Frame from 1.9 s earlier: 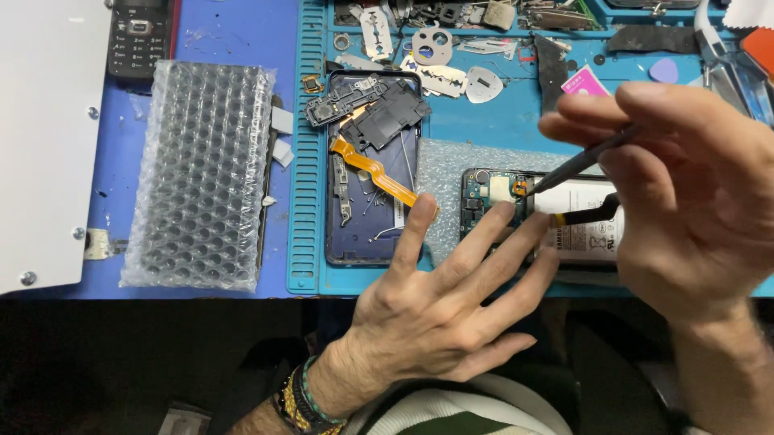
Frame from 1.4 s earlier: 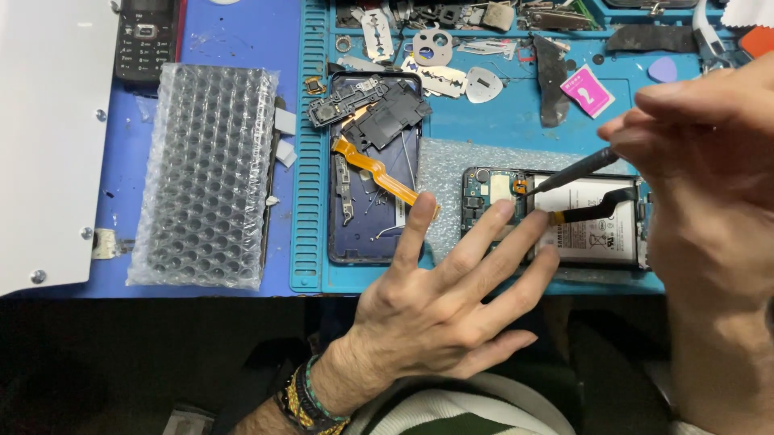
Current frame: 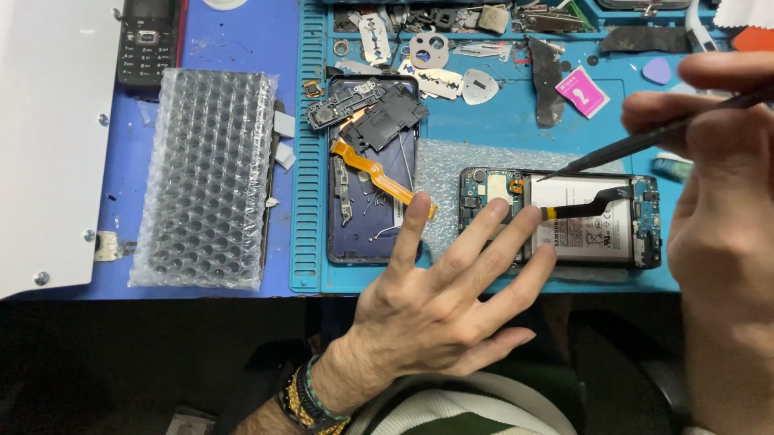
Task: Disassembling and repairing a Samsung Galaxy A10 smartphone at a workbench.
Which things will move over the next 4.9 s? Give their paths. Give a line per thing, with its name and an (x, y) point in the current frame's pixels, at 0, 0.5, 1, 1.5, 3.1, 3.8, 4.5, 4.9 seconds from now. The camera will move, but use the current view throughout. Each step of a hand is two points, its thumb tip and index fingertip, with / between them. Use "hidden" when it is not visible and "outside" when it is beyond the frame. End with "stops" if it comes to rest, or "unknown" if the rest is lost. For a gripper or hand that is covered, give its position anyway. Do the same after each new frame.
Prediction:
precision screwdriver: (629, 145) (657, 158) (667, 110) stops
black tweezers: hidden hidden hidden outside (740, 190) (630, 190) (620, 197) (622, 197)
left hand: (537, 327)/(550, 248) (550, 330)/(564, 254) (556, 332)/(569, 255) (551, 335)/(568, 257) (540, 326)/(552, 250) (531, 319)/(542, 251) stops
right hand: (719, 113)/(718, 57) (675, 165)/(675, 125) outside outside outside/(733, 158) (583, 200)/(618, 173) (576, 203)/(610, 186) (579, 201)/(612, 184)

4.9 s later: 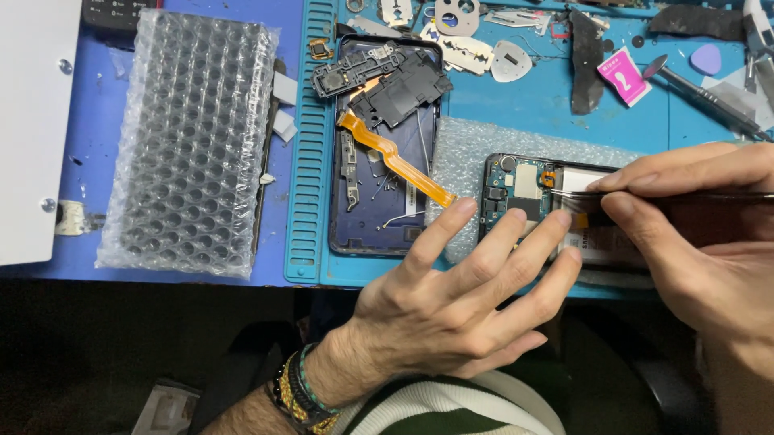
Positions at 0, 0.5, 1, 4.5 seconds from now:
left hand: (552, 319)/(571, 251) (553, 322)/(572, 252) (554, 319)/(574, 249) (541, 278)/(534, 151)
right hand: (612, 196)/(655, 181) (606, 198)/(649, 182) (609, 195)/(653, 181) (642, 231)/(666, 169)

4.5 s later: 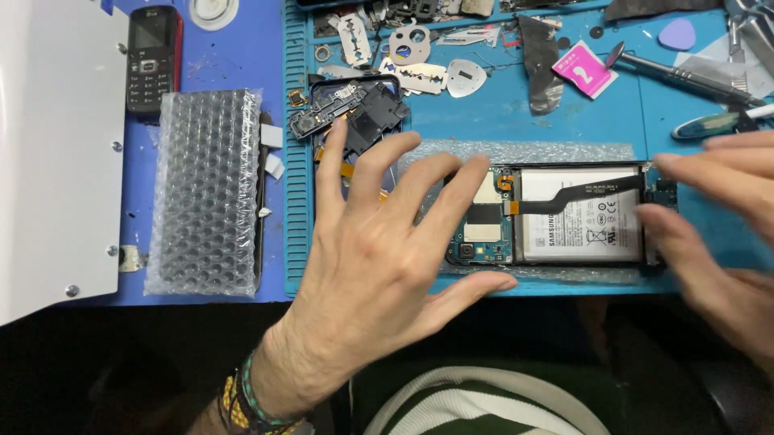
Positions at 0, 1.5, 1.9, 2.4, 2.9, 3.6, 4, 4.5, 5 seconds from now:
phone motherboard: (484, 215) (484, 215) (484, 215) (455, 237) (459, 237) (458, 236) (462, 237) (466, 236) (468, 236)
left hand: (514, 279)/(483, 161) (431, 281)/(428, 241) (427, 280)/(424, 237) (430, 287)/(421, 238) (434, 294)/(422, 244) (432, 277)/(418, 244) (434, 277)/(420, 244) (438, 273)/(422, 250) (439, 275)/(425, 249)
right hand: (656, 225)/(669, 157) (548, 265)/(557, 201) (549, 262)/(556, 200) (544, 265)/(556, 204) (548, 264)/(555, 201) (513, 298)/(477, 281) (523, 306)/(480, 282) stops

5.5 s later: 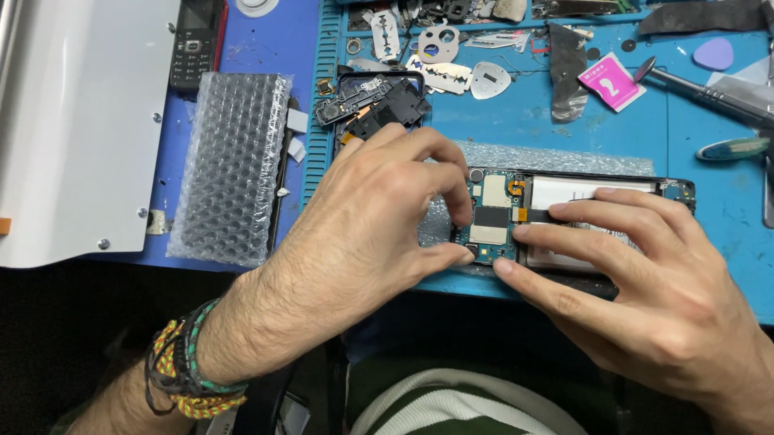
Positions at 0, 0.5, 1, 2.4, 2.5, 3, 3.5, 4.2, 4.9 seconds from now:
phone motherboard: (491, 217) (490, 218) (491, 217) (311, 99) (316, 120) (385, 114) (392, 112) stops
phone frame with Samsung battery: (570, 222) (570, 222) (570, 222) (570, 222) (570, 222) (570, 222) (570, 222) (582, 233) (620, 232)
small bubble wrap sheet: (531, 215) (531, 215) (531, 215) (531, 215) (531, 215) (531, 215) (531, 215) (538, 220) (576, 219)
left hand: (459, 263)/(451, 231) (454, 258)/(496, 168) (454, 257)/(495, 170) (300, 162)/(288, 45) (298, 179)/(294, 69) (376, 162)/(359, 54) (458, 235)/(443, 196) (430, 228)/(427, 220) (470, 270)/(456, 212)
right hand: (542, 298)/(502, 268) (544, 299)/(501, 269) (544, 300)/(502, 269) (547, 300)/(508, 274) (546, 297)/(511, 275) (547, 303)/(507, 272) (541, 297)/(512, 266) (623, 306)/(660, 168) (672, 307)/(709, 156)

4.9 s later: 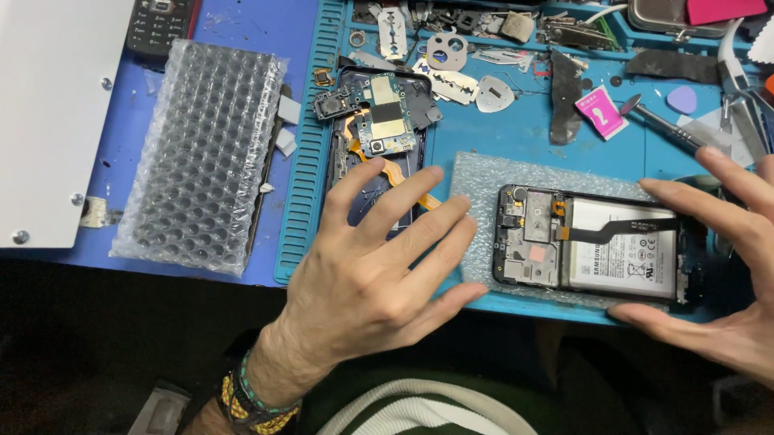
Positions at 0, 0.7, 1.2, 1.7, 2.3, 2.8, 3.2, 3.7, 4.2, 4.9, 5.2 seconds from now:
phone frame with Samsung battery: (594, 248) (591, 245) (590, 245) (588, 246) (591, 247) (606, 252) (606, 252) (613, 256) (619, 258) (652, 253) (689, 241)
left hand: (482, 281)/(471, 221) (488, 276)/(470, 222) (484, 272)/(473, 225) (482, 273)/(473, 227) (484, 273)/(475, 231) (484, 270)/(487, 233) (487, 271)/(492, 233) stops
right hand: (630, 315)/(672, 186) (621, 316)/(646, 204) (621, 318)/(644, 206) (617, 317)/(640, 203) (616, 316)/(645, 206) (692, 323)/(750, 199) (655, 326)/(689, 218) (639, 313)/(746, 204) (643, 310)/outside (663, 320)/outside (698, 330)/outside

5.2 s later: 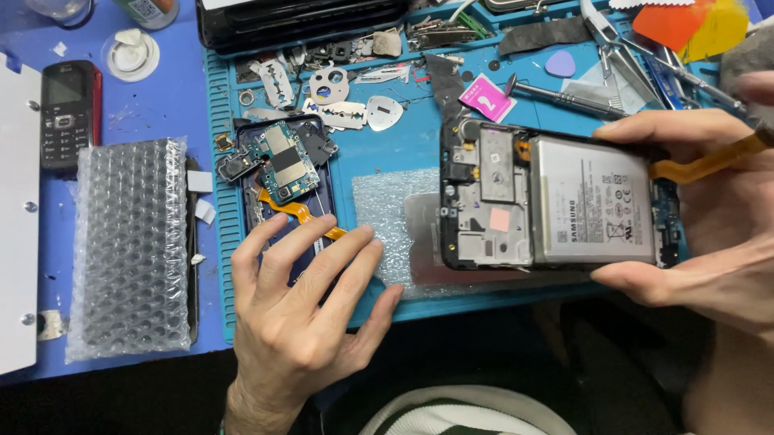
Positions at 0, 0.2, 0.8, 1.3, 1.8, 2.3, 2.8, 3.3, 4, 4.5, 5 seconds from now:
phone frame with Samsung battery: (560, 199) (588, 185) (618, 167) (639, 150) (660, 133) (533, 181) (546, 158) (421, 259) (204, 221) (248, 225) (240, 223)
left hand: (393, 281)/(382, 246) (393, 283)/(381, 247) (396, 278)/(382, 245) (393, 278)/(379, 240) (397, 278)/(382, 242) (394, 281)/(376, 247) (379, 301)/(371, 282) (424, 397)/(429, 312) (180, 273)/(80, 183) (209, 263)/(110, 178) (195, 263)/(98, 180)
right hand: (603, 278)/(704, 81) (625, 272)/(660, 111) (639, 268)/(673, 113) unknown

